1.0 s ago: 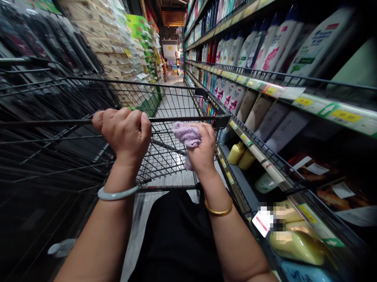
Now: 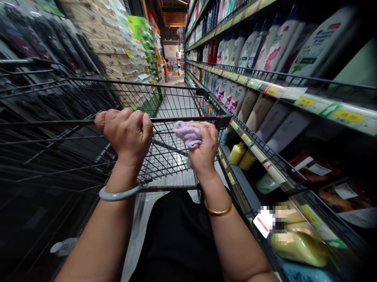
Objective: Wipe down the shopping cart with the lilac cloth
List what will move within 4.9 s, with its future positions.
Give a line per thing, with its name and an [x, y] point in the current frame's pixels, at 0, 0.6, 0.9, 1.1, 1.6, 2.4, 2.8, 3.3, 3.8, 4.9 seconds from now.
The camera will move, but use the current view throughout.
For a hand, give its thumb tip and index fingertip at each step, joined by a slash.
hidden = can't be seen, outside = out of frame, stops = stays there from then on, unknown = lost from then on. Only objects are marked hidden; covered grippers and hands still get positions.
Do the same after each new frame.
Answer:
lilac cloth: [188, 136] [194, 135] [194, 133] [213, 125] [203, 125] [189, 134] [182, 137] [184, 134] [175, 139] [163, 148]
right hand: [192, 136]/[187, 126] [197, 137]/[189, 128] [198, 134]/[194, 123] [213, 131]/[215, 115] [202, 129]/[202, 115] [193, 134]/[189, 124] [189, 137]/[183, 128] [189, 135]/[184, 126] [177, 140]/[170, 131] [164, 148]/[157, 141]

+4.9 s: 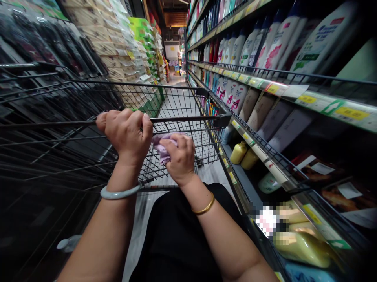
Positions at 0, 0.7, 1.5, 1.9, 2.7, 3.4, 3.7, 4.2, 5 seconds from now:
lilac cloth: [164, 147] [180, 138] [182, 141] [185, 140] [202, 134] [195, 139] [204, 137] [207, 137] [212, 139]
right hand: [165, 147]/[158, 141] [182, 137]/[178, 129] [187, 139]/[183, 133] [191, 139]/[187, 133] [204, 136]/[201, 129] [200, 141]/[195, 135] [208, 138]/[204, 132] [209, 141]/[207, 134] [214, 140]/[213, 134]

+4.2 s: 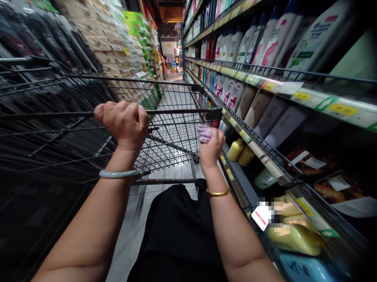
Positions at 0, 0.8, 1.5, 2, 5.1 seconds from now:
lilac cloth: [204, 134] [209, 136] [205, 136] [211, 137] [220, 138]
black wire shopping cart: [118, 128] [119, 128] [122, 126] [122, 126] [126, 127]
left hand: [146, 110]/[135, 122] [147, 110]/[137, 121] [149, 104]/[144, 114] [149, 104]/[144, 115] [153, 105]/[148, 119]
right hand: [206, 138]/[204, 132] [211, 137]/[211, 131] [205, 142]/[206, 134] [211, 141]/[215, 135] [223, 136]/[232, 128]

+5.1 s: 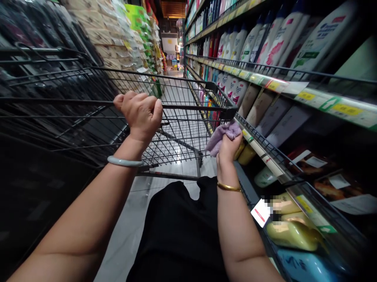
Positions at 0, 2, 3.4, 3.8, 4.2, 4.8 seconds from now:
lilac cloth: [224, 136] [230, 137] hidden [217, 129] [206, 128] [181, 124]
black wire shopping cart: [133, 121] [162, 114] [165, 117] [178, 101] stops
left hand: [160, 100]/[154, 114] [236, 114]/[221, 128] [222, 117]/[210, 132] [197, 112]/[192, 119] [193, 112]/[182, 126] [168, 112]/[158, 130]
right hand: [227, 134]/[235, 126] [227, 136]/[228, 131] unknown

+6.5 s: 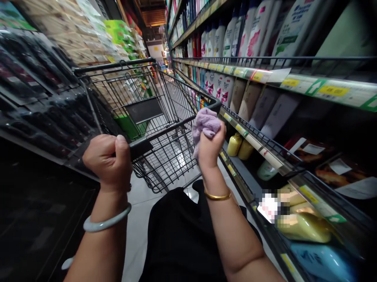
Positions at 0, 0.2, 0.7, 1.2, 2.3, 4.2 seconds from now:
lilac cloth: [206, 126] [171, 137] [175, 141] [176, 140] [177, 138] [193, 134]
right hand: [201, 131]/[204, 121] [172, 143]/[173, 134] [176, 146]/[177, 137] [177, 146]/[176, 139] [179, 142]/[178, 135] [196, 137]/[196, 132]

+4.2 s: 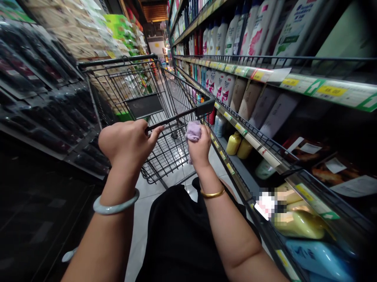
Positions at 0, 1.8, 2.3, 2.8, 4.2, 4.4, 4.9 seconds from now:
lilac cloth: [194, 132] hidden hidden [192, 137] [161, 161] [176, 148] [192, 142]
left hand: [161, 127]/[143, 136] [159, 124]/[142, 134] [161, 123]/[144, 131] [161, 123]/[143, 131] [155, 124]/[140, 131] stops

